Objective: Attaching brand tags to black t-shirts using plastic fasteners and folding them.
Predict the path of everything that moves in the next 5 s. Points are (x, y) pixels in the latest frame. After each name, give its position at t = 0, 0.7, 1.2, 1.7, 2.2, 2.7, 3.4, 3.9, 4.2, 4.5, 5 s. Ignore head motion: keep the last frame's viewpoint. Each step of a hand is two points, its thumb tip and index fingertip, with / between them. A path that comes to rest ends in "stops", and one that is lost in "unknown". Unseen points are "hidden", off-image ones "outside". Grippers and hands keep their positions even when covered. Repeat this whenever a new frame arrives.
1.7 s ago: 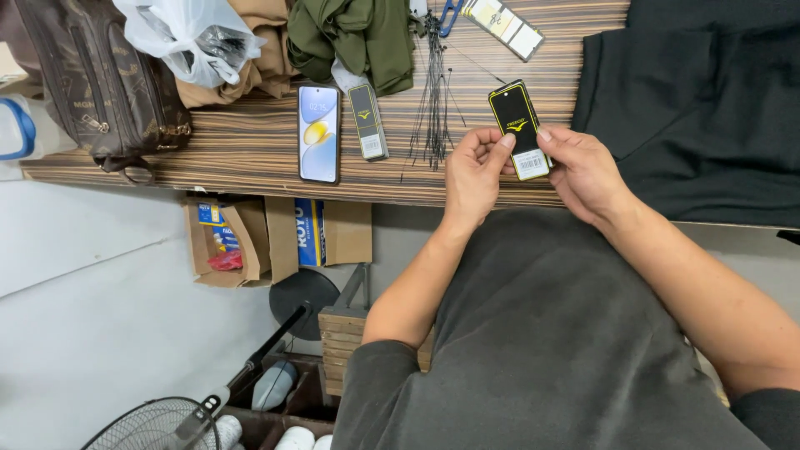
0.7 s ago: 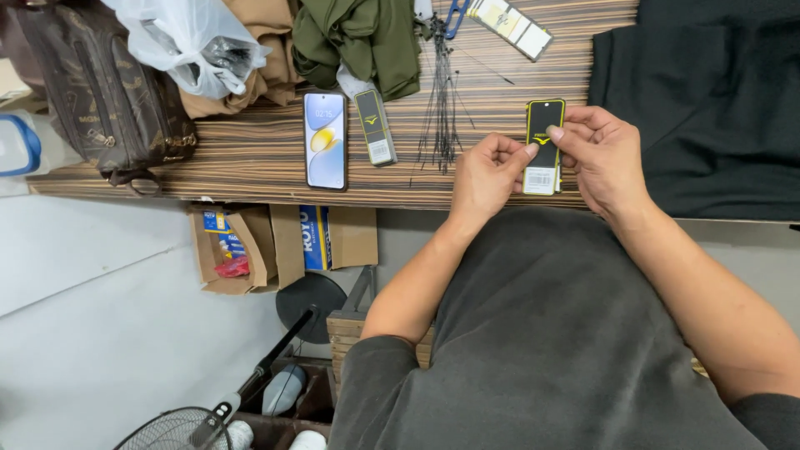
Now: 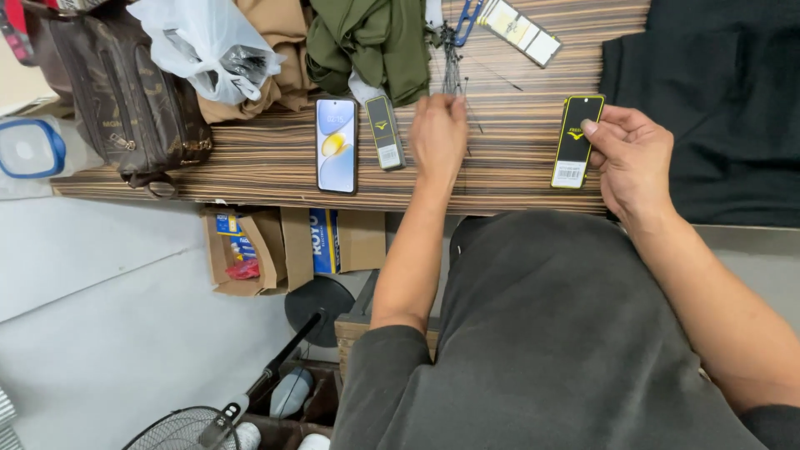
black and yellow brand tag: (576, 141) (615, 157) (665, 161) (721, 172) (768, 183) outside outside outside outside outside outside
black plastic fastener: hidden (471, 65) (671, 116) (753, 123) outside outside outside outside outside outside hidden
left hand: (462, 100)/(453, 107) (473, 53)/(474, 68) (665, 115)/(646, 106) (744, 126)/(726, 120) outside/(790, 129) outside outside outside outside outside outside
right hand: (586, 123)/(594, 117) (627, 138)/(634, 129) (677, 140)/(687, 123) (732, 154)/(742, 134) (779, 167)/(796, 145) outside outside outside outside outside outside

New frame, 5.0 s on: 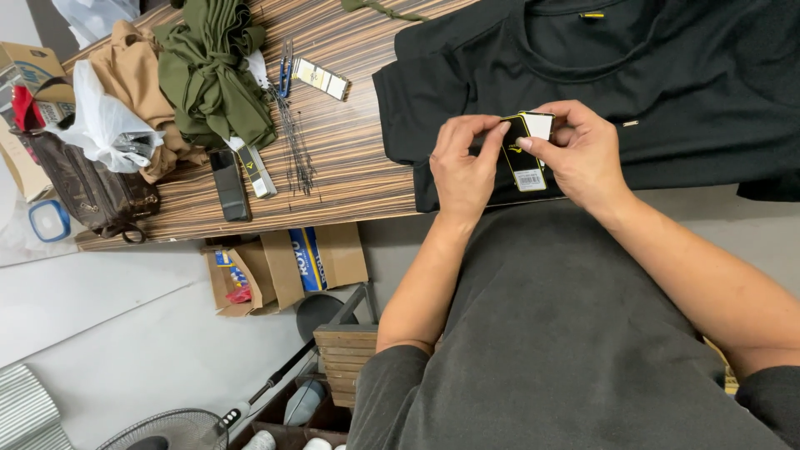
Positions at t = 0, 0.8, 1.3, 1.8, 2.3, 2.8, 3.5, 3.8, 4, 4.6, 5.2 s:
black and yellow brand tag: (522, 154) (524, 131) (547, 125) (552, 133) (556, 151) (588, 126) (595, 91) (589, 91) (588, 109) stops
white label tag: (539, 126) (575, 87) (566, 101) (558, 107) hidden hidden hidden hidden hidden hidden hidden
black t-shirt: (625, 98) (625, 98) (625, 98) (625, 98) (625, 98) (625, 98) (625, 98) (625, 98) (625, 98) (625, 98) (657, 107)
left hand: (503, 123)/(495, 119) (494, 120)/(488, 119) (514, 115)/(506, 114) (523, 116)/(514, 114) (549, 121)/(539, 114) (580, 104)/(571, 96) (537, 60)/(535, 62) (546, 50)/(537, 50) (564, 41)/(557, 42) (562, 41)/(560, 43) (563, 49)/(558, 55)
right hand: (522, 143)/(534, 114) (577, 96)/(603, 69) (564, 94)/(558, 85) (563, 111)/(552, 104) (561, 116)/(547, 106) (593, 71)/(591, 72) (627, 36)/(622, 44) (611, 42)/(606, 41) (609, 39)/(608, 45) (602, 2)/(597, 29) (584, 15)/(586, 40)

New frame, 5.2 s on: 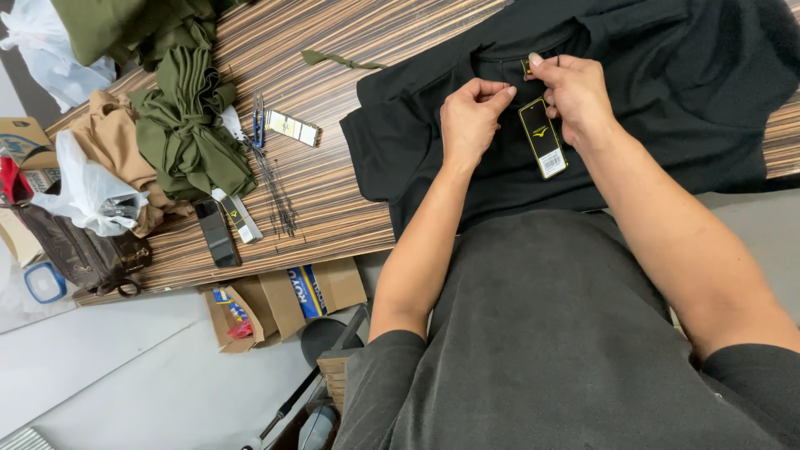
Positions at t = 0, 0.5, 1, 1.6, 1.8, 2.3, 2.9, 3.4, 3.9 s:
black t-shirt: (625, 110) (640, 107) (650, 109) (653, 111) (667, 104) (663, 93) (677, 91) (688, 95) (684, 94)
left hand: (512, 89)/(510, 93) (495, 104)/(497, 112) (490, 99)/(493, 103) (512, 80)/(511, 80) (528, 73)/(522, 69) (548, 60)/(549, 73) stops
right hand: (529, 55)/(534, 77) (533, 55)/(539, 86) (530, 61)/(534, 87) (524, 70)/(537, 89) (522, 73)/(539, 90) (524, 80)/(547, 100) (522, 87)/(544, 98) (522, 91)/(537, 99) (526, 95)/(525, 92)

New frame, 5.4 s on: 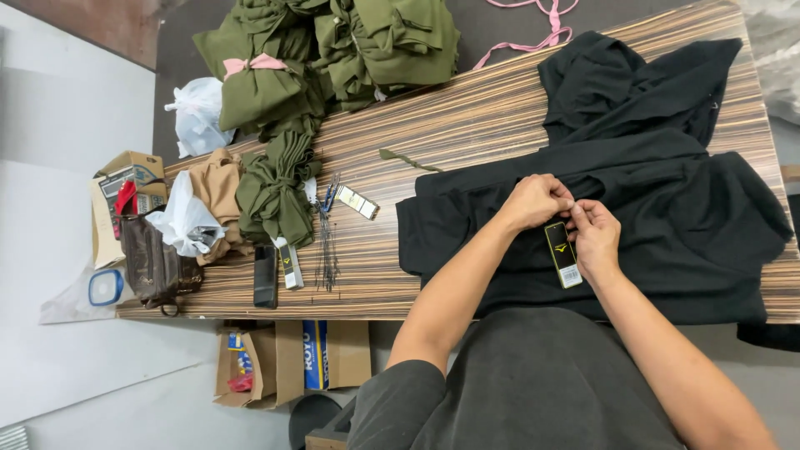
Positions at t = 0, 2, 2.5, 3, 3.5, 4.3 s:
black t-shirt: (631, 238) outside outside outside outside outside
left hand: (573, 203)/(571, 204) (545, 420)/(529, 394) outside outside outside (734, 373)/(720, 364)
right hand: (574, 203)/(570, 203) outside unknown

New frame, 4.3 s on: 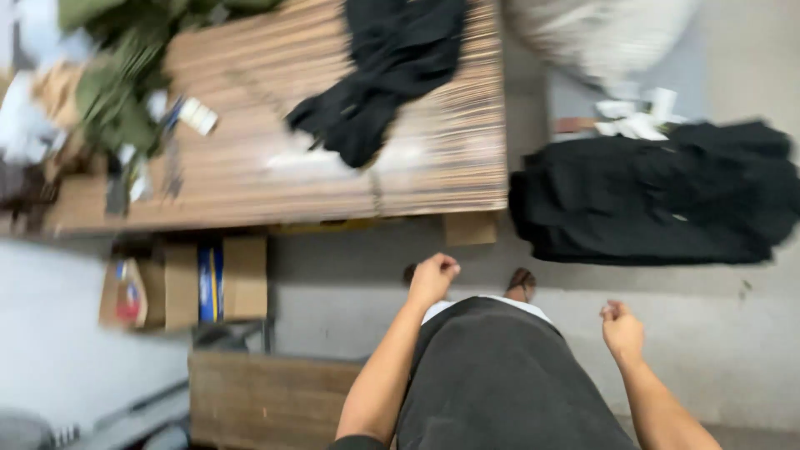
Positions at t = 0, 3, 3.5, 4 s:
black t-shirt: (381, 69) (287, 131) (260, 141) (232, 151)
left hand: (459, 270)/(456, 266) (135, 100)/(141, 101) unknown

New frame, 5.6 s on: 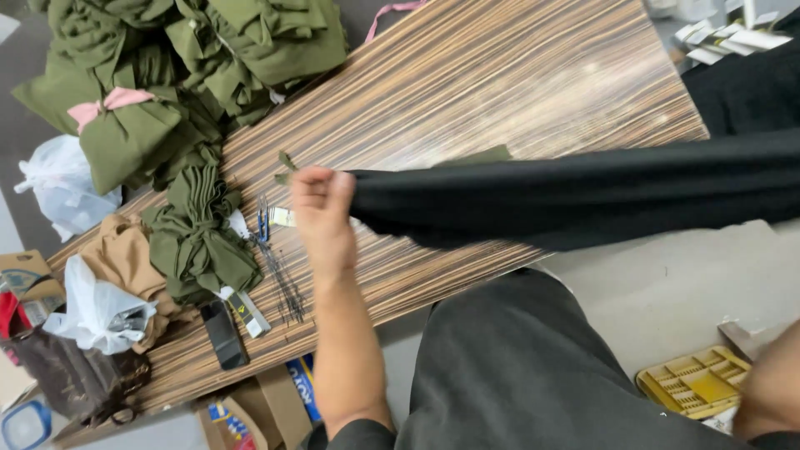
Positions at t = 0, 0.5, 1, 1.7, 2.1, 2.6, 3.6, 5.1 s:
black t-shirt: (575, 194) (398, 152) (284, 380) (279, 398) (279, 430) (278, 407) (300, 327) (292, 81)
green fabric strip: (475, 156) (475, 156) (475, 156) (475, 156) (399, 164) (420, 177) (462, 203) (477, 162)
left hand: (347, 173)/(328, 172) (343, 170)/(267, 125) (230, 401)/(187, 391) outside outside outside (253, 359)/(220, 338) (158, 68)/(151, 66)

